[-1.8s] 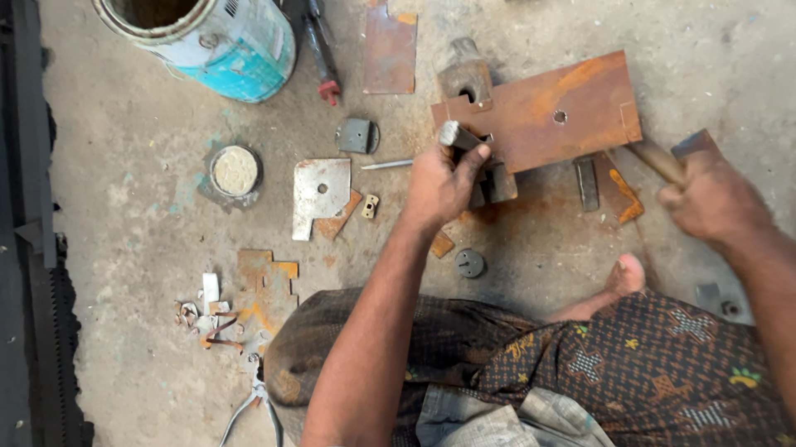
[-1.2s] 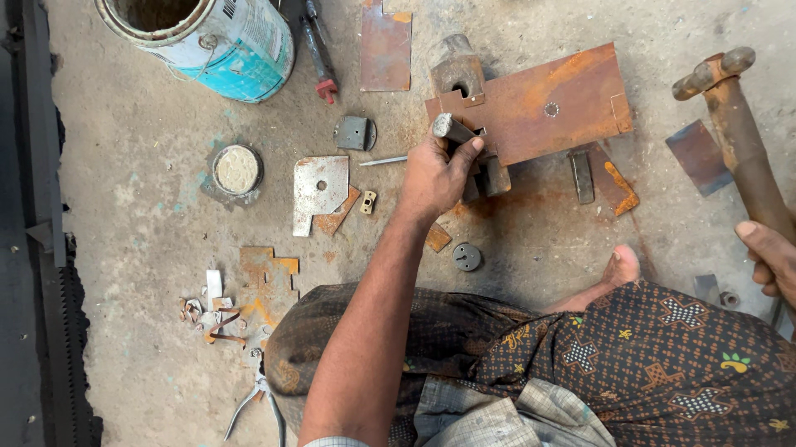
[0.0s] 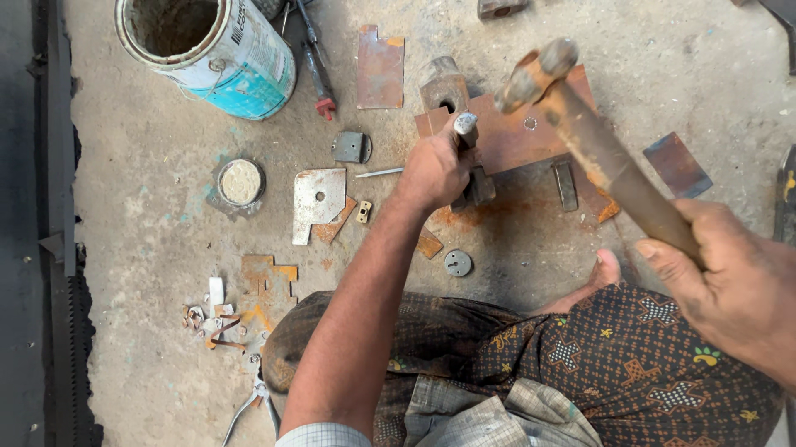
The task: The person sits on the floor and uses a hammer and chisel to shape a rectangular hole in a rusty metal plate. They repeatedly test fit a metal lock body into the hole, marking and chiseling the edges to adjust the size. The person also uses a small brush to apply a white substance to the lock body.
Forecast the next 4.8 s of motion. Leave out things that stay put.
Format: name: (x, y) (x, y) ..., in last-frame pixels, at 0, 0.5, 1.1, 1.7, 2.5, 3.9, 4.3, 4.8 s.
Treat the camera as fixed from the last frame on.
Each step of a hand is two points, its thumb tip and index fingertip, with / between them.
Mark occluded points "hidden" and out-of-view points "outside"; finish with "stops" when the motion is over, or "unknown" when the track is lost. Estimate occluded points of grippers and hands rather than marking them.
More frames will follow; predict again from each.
ball-peen hammer with wooden handle: (607, 159) (555, 173) (631, 130) (573, 159) (656, 73) (627, 86) (621, 90) (618, 95)
steel chisel: (465, 134) (463, 144) (449, 131) (475, 152) (416, 122) (408, 104) stops
left hand: (476, 152)/(468, 119) (474, 154)/(470, 127) (468, 149)/(458, 139) (478, 154)/(474, 133) (434, 129)/(436, 130) (428, 118)/(418, 110) (435, 118)/(423, 107) (436, 119)/(424, 107)
right hand: (643, 244)/(663, 216) (610, 248)/(621, 219) (661, 242)/(676, 217) (616, 235)/(636, 211) (603, 114)/(625, 96) (580, 129)/(600, 114) (576, 129)/(593, 117) (576, 128)/(593, 114)

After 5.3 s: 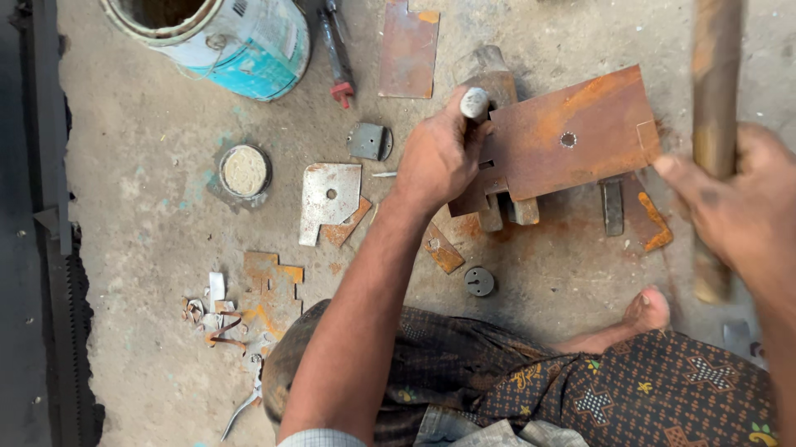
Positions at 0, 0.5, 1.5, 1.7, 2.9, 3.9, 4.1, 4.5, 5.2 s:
ball-peen hammer with wooden handle: (716, 99) (674, 123) (595, 168) outside (782, 177) (582, 114) (554, 122) (567, 117) (566, 168)
steel chisel: (473, 114) (487, 101) (477, 104) (444, 90) (518, 249) stops
large rusty metal plate with holes: (550, 142) (550, 142) (550, 142) (550, 142) (416, 26) (442, 119) stops
left hand: (488, 123)/(480, 101) (486, 123)/(491, 86) (481, 127)/(493, 73) (464, 101)/(457, 94) (430, 90)/(419, 67) (447, 137)/(447, 127) (447, 137)/(451, 130) (447, 139)/(452, 132) (450, 137)/(457, 133)
right hand: (665, 167)/(687, 167) (719, 292)/(757, 213) (653, 258)/(672, 190) (766, 221)/outside (756, 244)/(781, 218) (580, 187)/(603, 119) (579, 200)/(593, 134) (580, 200)/(605, 142) (589, 247)/(595, 185)

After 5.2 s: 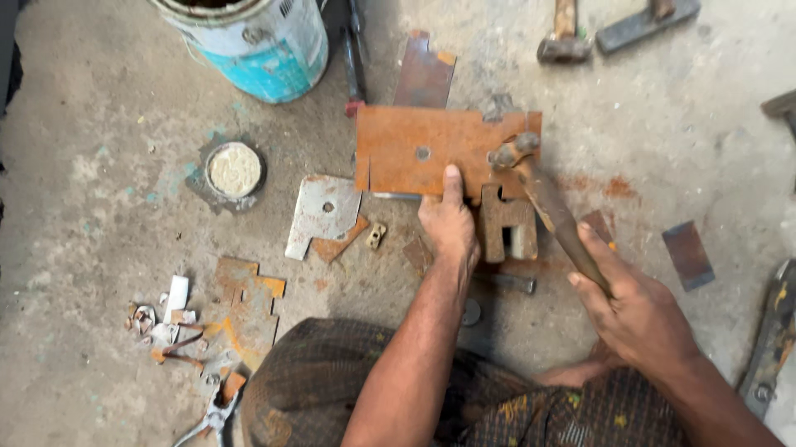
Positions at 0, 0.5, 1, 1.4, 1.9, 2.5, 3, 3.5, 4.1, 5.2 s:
ball-peen hammer with wooden handle: (553, 214) (595, 179) (593, 172) (611, 187) hidden hidden hidden (611, 197) stops
large rusty metal plate with holes: (446, 154) (438, 165) (441, 165) (445, 152) (762, 163) (753, 192) (741, 160) (485, 208) (470, 204) (466, 200)
thin steel punch: (397, 196) (397, 196) (397, 196) (397, 196) (397, 196) (397, 196) (397, 196) (367, 202) (330, 210) (464, 187)
left hand: (451, 171)/(454, 168) (442, 182)/(445, 178) (441, 181)/(444, 178) (435, 175)/(440, 179) (756, 264)/(699, 172) (408, 356)/(376, 321) (405, 265)/(383, 233) (397, 209)/(410, 191) (325, 211)/(335, 214) (471, 194)/(468, 192)
right hand: (573, 287)/(584, 232) (595, 255)/(627, 205) (597, 236)/(624, 187) (613, 219)/(629, 194) (646, 245)/(660, 196) (707, 213)/(752, 175) (685, 203)/(706, 175) (520, 230)/(492, 209) (529, 220)/(559, 187) (539, 212)/(542, 201)

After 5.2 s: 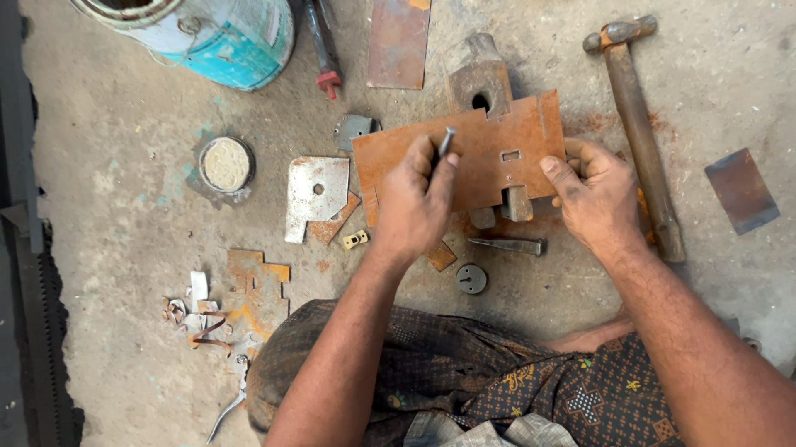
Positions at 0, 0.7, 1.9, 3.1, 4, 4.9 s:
ball-peen hammer with wooden handle: (638, 130) (638, 130) (630, 212) (684, 157) (658, 201) (658, 201)
large rusty metal plate with holes: (460, 159) (463, 161) (459, 176) (461, 173) (235, 183) (482, 252)
thin steel punch: (444, 147) (449, 144) (432, 144) (428, 140) (66, 171) (496, 210)
left hand: (454, 153)/(453, 151) (493, 182)/(442, 135) (484, 160)/(431, 157) (478, 163)/(435, 170) (124, 130)/(154, 134) (508, 228)/(460, 213)
right hand: (546, 162)/(552, 148) (550, 165)/(559, 144) (667, 294)/(676, 230) (697, 225)/(710, 194) (472, 333)/(466, 287) (577, 215)/(566, 181)

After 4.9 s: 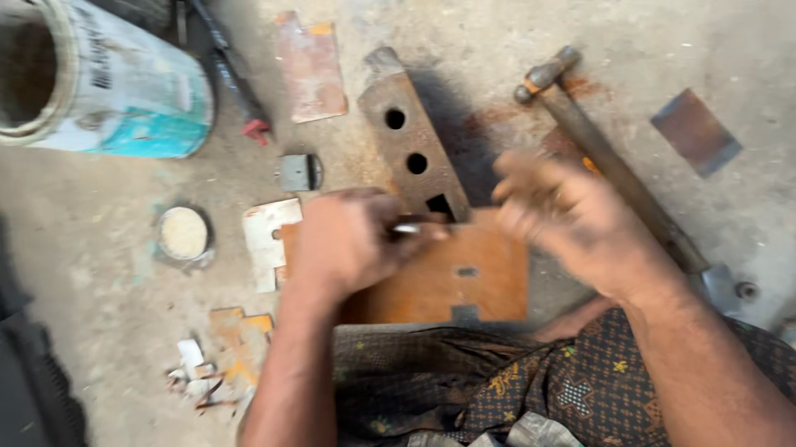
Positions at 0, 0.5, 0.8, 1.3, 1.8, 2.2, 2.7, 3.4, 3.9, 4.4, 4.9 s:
ball-peen hammer with wooden handle: (603, 159) (603, 159) (603, 159) (603, 159) (603, 159) (603, 159) (603, 159) (615, 120) (650, 182) (565, 176) (583, 174)
steel chisel: (472, 243) (472, 243) (472, 243) (472, 243) (482, 254) (409, 268) (405, 162) (405, 152) (419, 159) (430, 160) (432, 163)
large rusty metal plate with holes: (410, 271) (481, 88) (444, 127) (440, 121) (438, 122) (435, 115) stops
thin steel punch: (408, 228) (377, 254) hidden hidden hidden hidden hidden hidden hidden hidden hidden
left hand: (445, 234)/(398, 229) (400, 250)/(361, 255) (400, 302)/(363, 287) (429, 271)/(427, 253) (472, 260)/(467, 249) (434, 266)/(423, 239) (436, 165)/(425, 147) (435, 160)/(421, 137) (444, 159)/(434, 140) (446, 167)/(440, 131) (453, 165)/(441, 127)
right hand: (510, 204)/(498, 169) (543, 145)/(544, 133) (510, 157)/(505, 148) (505, 153)/(501, 142) (505, 154)/(500, 142) (501, 148)/(497, 137) (499, 151)/(494, 139) (640, 171)/(658, 135) (698, 266)/(714, 219) (640, 263)/(654, 212) (644, 245)/(678, 206)

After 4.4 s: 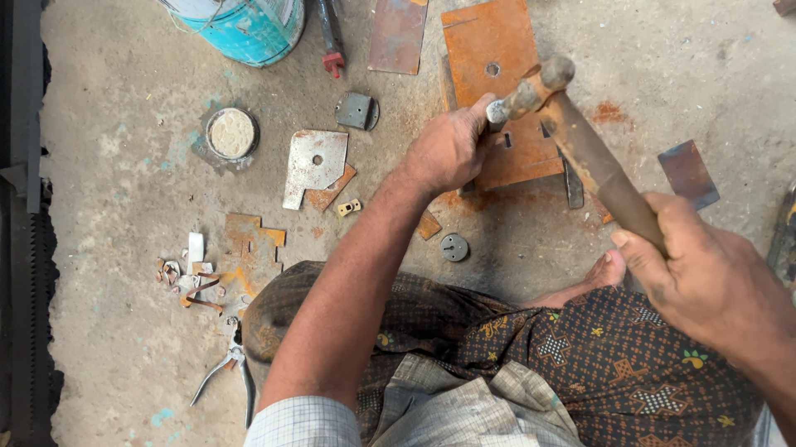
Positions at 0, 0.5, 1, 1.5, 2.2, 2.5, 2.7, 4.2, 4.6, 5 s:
ball-peen hammer with wooden handle: (595, 161) (612, 159) (748, 141) (642, 115) (553, 113) (551, 116) (558, 115) (695, 206) (673, 215) (706, 190)
steel chisel: (494, 119) (494, 123) (484, 113) (490, 120) (443, 110) (477, 106) (478, 106) (453, 101) (483, 106) (485, 108)
large rusty metal plate with holes: (500, 92) (500, 92) (500, 92) (500, 92) (463, 93) stops
left hand: (493, 139)/(498, 108) (500, 139)/(499, 105) (492, 130)/(489, 110) (500, 131)/(494, 113) (450, 128)/(444, 112) (495, 123)/(487, 107) (494, 121)/(486, 104) (470, 108)/(465, 96) (498, 122)/(490, 100) (501, 121)/(490, 96)
right hand: (631, 244)/(650, 212) (640, 229)/(671, 206) (691, 251)/(707, 234) (606, 180)/(635, 178) (504, 165)/(528, 152) (506, 166)/(529, 162) (512, 159)/(533, 156) (685, 288)/(686, 274) (677, 292)/(693, 269) (679, 279)/(693, 254)

